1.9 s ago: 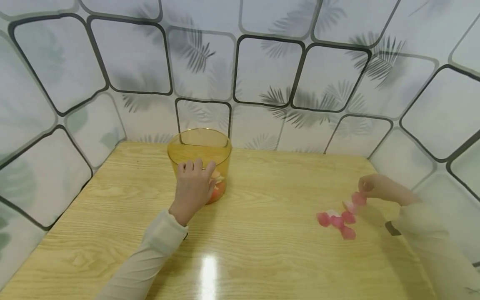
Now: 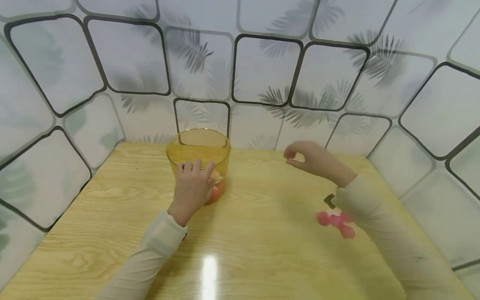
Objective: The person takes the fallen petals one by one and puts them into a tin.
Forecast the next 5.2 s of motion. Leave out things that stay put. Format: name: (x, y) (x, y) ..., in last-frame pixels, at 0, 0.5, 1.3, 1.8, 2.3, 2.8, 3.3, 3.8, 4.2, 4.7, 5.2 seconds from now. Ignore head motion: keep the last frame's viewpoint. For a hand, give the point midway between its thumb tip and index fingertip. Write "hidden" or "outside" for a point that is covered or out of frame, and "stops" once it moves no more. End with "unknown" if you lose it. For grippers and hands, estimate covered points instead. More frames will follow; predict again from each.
pale pink petal: (350, 206) (350, 206) (345, 200) (318, 177) (225, 141) hidden hidden hidden hidden hidden hidden
dark pink petal: (323, 218) (323, 218) (323, 218) (323, 218) (323, 218) (323, 218) (323, 218) (323, 218) (324, 214) (312, 198) (239, 139)
right hand: (286, 161) (346, 194) (345, 199) (315, 175) (227, 139) (230, 141) (299, 167) (321, 212) (320, 218) (311, 200) (237, 147)

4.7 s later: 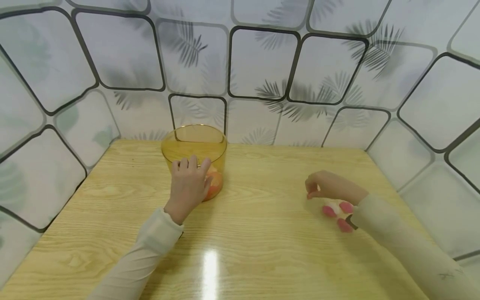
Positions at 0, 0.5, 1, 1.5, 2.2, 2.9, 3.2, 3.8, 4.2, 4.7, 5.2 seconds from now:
dark pink petal: (310, 194) (234, 135) (193, 150) hidden hidden hidden hidden hidden hidden hidden hidden
bright pink petal: (329, 212) (329, 212) (329, 212) (329, 212) (329, 212) (326, 211) (326, 213) (312, 186) (247, 135) (212, 158) (213, 172)
right hand: (309, 196) (233, 143) (193, 143) (218, 142) (319, 194) (326, 210) (324, 209) (310, 187) (250, 138) (209, 135) (240, 144)

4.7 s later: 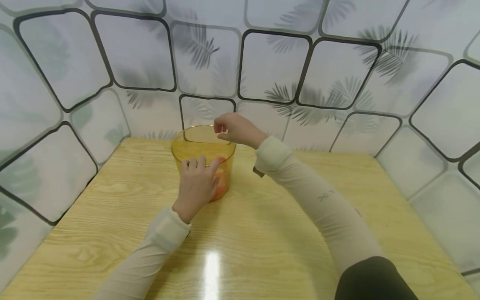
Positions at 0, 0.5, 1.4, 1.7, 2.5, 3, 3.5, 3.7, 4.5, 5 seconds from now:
bright pink petal: (221, 159) (221, 173) stops
white petal: (338, 211) (338, 211) (338, 211) (337, 208) (291, 156) (217, 143) hidden hidden hidden hidden
right hand: (219, 136) (249, 146) (335, 205) (334, 208) (287, 156) (217, 141) (226, 145) (249, 150) (348, 204) (348, 211)

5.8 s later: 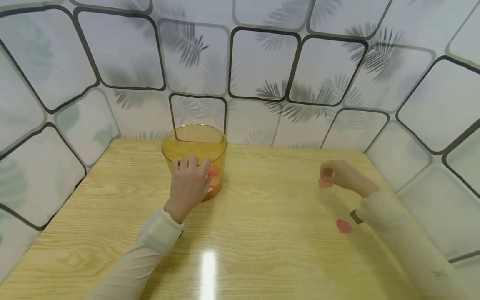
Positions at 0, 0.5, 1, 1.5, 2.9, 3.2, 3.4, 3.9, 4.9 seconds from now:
pink petal: (325, 182) (234, 133) hidden hidden hidden hidden hidden hidden hidden
dark pink petal: (343, 226) hidden hidden hidden (340, 219) (329, 210) (302, 175) (220, 125) hidden
right hand: (322, 179) (235, 132) (202, 143) (228, 150) (334, 222) (325, 212) (298, 182) (218, 133) (188, 137)

